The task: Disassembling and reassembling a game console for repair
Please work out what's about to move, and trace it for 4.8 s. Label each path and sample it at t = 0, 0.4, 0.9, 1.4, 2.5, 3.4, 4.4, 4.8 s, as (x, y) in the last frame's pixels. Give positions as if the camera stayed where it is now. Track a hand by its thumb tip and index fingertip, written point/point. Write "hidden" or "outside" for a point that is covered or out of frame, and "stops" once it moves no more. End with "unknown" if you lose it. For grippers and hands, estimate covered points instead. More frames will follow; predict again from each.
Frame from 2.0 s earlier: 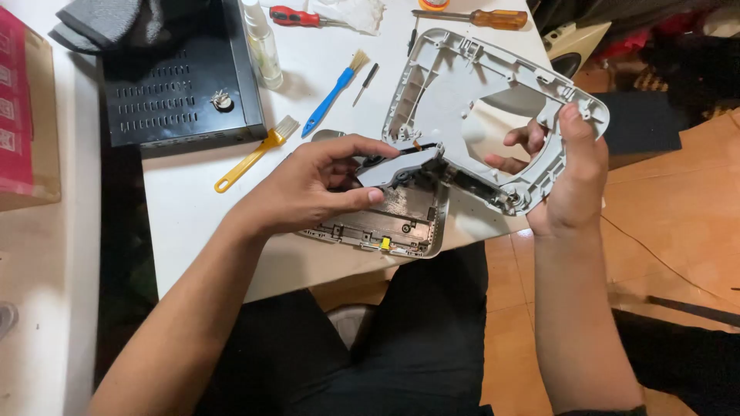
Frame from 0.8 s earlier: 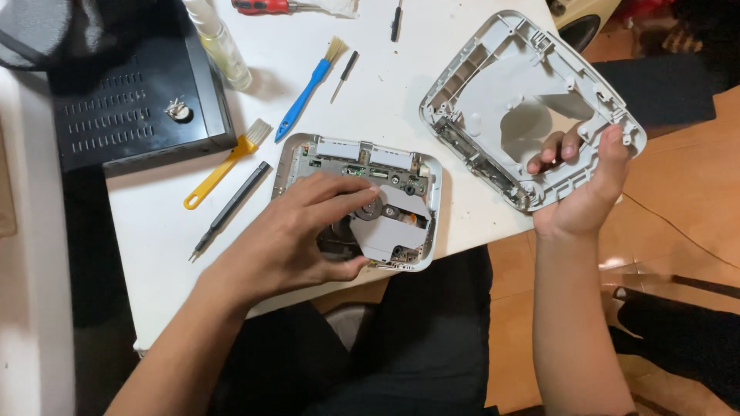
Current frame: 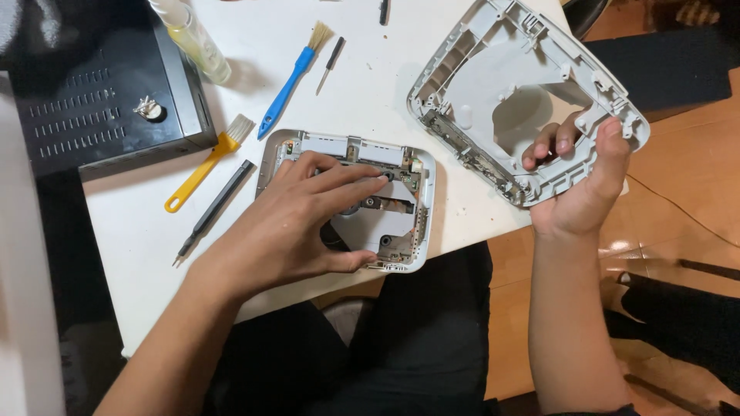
white console top shell: (526, 102) (524, 100) (523, 100) (520, 98) (427, 217) (340, 195) (342, 207) (347, 206)
left hand: (373, 265)/(388, 181) (387, 260)/(391, 179) (321, 225)/(332, 198) (304, 219)/(325, 208) (94, 187)/(289, 158) (239, 184)/(250, 148) (258, 202)/(267, 172) (264, 207)/(271, 179)
right hand: (610, 126)/(578, 136) (608, 127)/(578, 129) (601, 128)/(574, 139) (600, 127)/(579, 133) (489, 291)/(509, 286) (463, 228)/(399, 203) (400, 289)/(379, 243) (398, 276)/(371, 244)

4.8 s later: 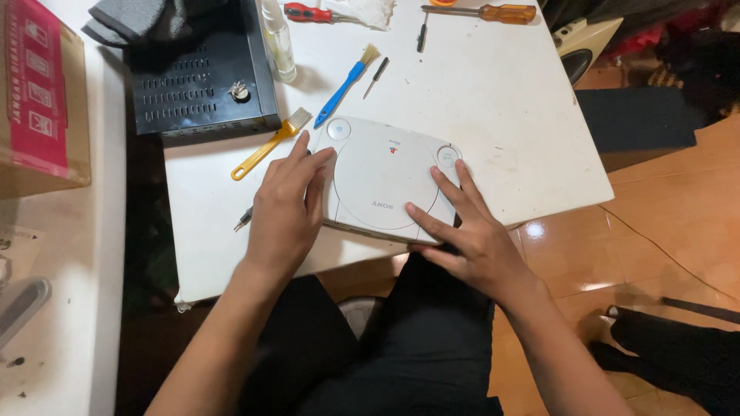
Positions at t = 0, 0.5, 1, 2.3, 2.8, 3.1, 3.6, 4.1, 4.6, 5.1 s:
white console top shell: (388, 180) (391, 177) (398, 159) (377, 172) hidden hidden hidden hidden hidden hidden
console base with bottom shell: (376, 235) (382, 237) (394, 213) (378, 191) (385, 189) (383, 187) (379, 186) (381, 192) stops
black precision screwdriver: (245, 218) (245, 218) (245, 218) (245, 218) (245, 218) (245, 218) (245, 218) (245, 218) (245, 218) (271, 176)
left hand: (320, 176)/(330, 152) (327, 165)/(322, 138) (358, 181)/(299, 101) (335, 203)/(334, 160) (303, 238)/(349, 225) (331, 260)/(348, 193) (355, 250)/(353, 204) (309, 202)/(316, 189) (265, 195)/(264, 164) (271, 200)/(273, 165)
right hand: (423, 247)/(407, 211) (453, 180)/(458, 161) (433, 166)/(487, 104) (383, 202)/(398, 159) (403, 240)/(398, 225) (394, 244)/(389, 224) (397, 193)/(393, 177) (288, 131)/(283, 122) (246, 92)/(233, 85) (254, 89)/(243, 83)

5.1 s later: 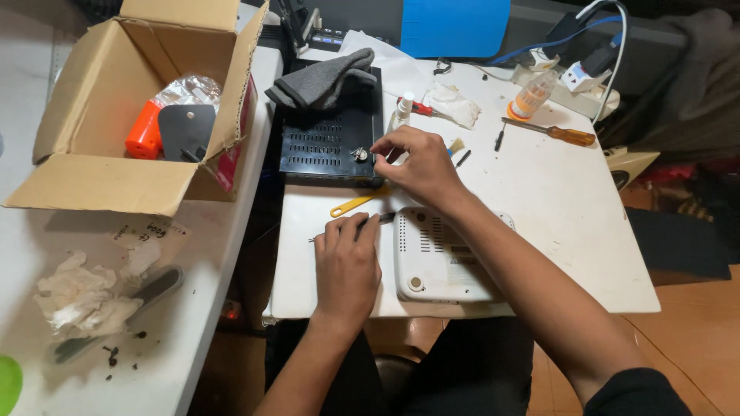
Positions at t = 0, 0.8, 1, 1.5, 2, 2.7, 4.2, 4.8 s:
black precision screwdriver: (361, 224) (447, 156) (440, 160) (433, 157) (445, 167) (454, 176) (487, 196) (479, 190)
small screw: (372, 151) (472, 211) (464, 212) (462, 209) (459, 207) (463, 211) hidden hidden
left hand: (366, 245)/(377, 216) (449, 150)/(445, 107) (439, 152)/(430, 119) (433, 152)/(423, 118) (446, 165)/(440, 132) (455, 177)/(456, 137) (493, 199)/(521, 171) (492, 190)/(508, 167)
right hand: (379, 157)/(374, 151) (485, 224)/(478, 212) (476, 219)/(466, 210) (459, 214)/(458, 210) (462, 215)/(461, 208) (463, 216)/(464, 208) (465, 210)/(470, 223) (463, 214)/(467, 216)

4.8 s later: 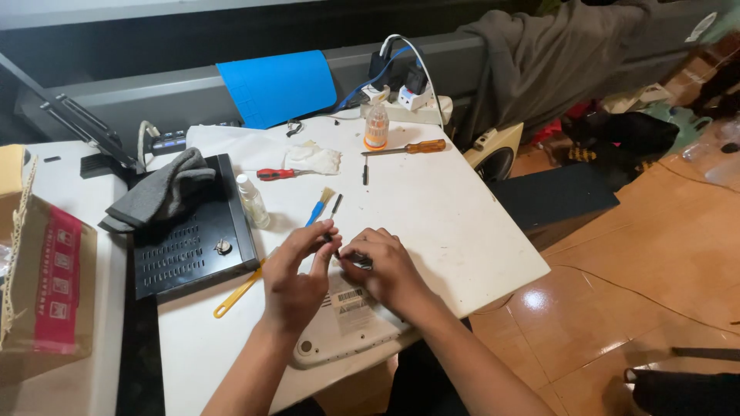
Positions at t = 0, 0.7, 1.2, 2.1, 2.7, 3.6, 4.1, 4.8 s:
black precision screwdriver: (331, 240) (338, 243) (329, 241) (351, 326) (351, 316) (315, 231) stops
left hand: (331, 240)/(328, 219) (346, 249)/(331, 222) (330, 239)/(325, 219) (337, 250)/(351, 254) (323, 330)/(361, 324) (314, 238)/(292, 202) (316, 240)/(303, 206) (311, 240)/(299, 206)
right hand: (335, 263)/(344, 261) (339, 263)/(344, 263) (339, 263)/(341, 260) (348, 271)/(354, 266) (344, 261)/(340, 256) stops

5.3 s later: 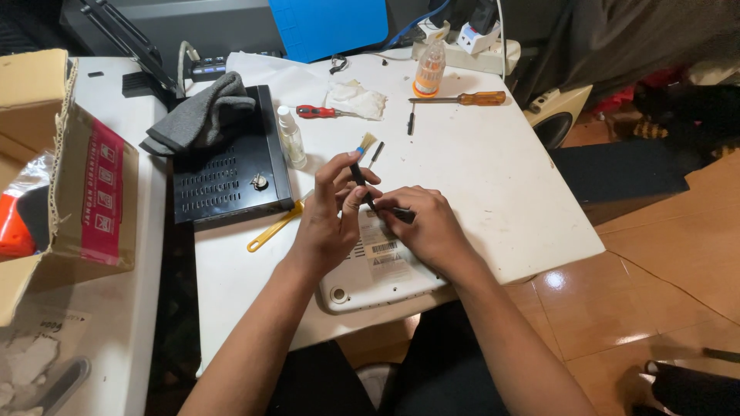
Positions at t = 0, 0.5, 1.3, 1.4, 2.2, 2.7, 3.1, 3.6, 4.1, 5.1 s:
black precision screwdriver: (363, 188) (374, 187) (365, 183) (367, 186) (304, 179) (233, 186) (236, 186) (237, 187) (276, 206) (396, 169)
small screw: hidden hidden hidden hidden hidden hidden hidden (247, 186) (424, 193) (419, 201)
left hand: (360, 187)/(354, 150) (376, 193)/(379, 161) (369, 190)/(363, 152) (373, 192)/(371, 156) (314, 173)/(282, 142) (239, 200)/(224, 172) (241, 199)/(228, 172) (250, 195)/(233, 171) (274, 189)/(260, 157) (403, 163)/(393, 139)
right hand: (379, 215)/(373, 207) (379, 216)/(382, 217) (380, 217)/(376, 213) (379, 217)/(376, 212) (372, 219)/(365, 210) (256, 192)/(245, 178) (253, 188)/(246, 180) (250, 186)/(253, 180) (429, 200)/(428, 186) (422, 206)/(423, 200)

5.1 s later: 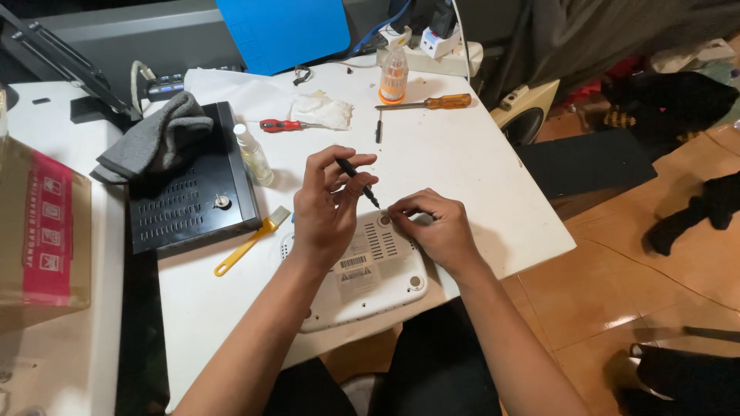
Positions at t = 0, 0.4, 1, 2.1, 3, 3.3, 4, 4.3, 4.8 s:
black precision screwdriver: (360, 181) (363, 183) (372, 189) (382, 193) (390, 189) (391, 206) stops
left hand: (364, 176)/(351, 153) (369, 179)/(356, 160) (378, 185)/(369, 166) (387, 190)/(401, 159) (398, 193)/(407, 164) (401, 191)/(420, 170) (399, 188)/(409, 173) (406, 196)/(413, 163) (397, 188)/(384, 189)

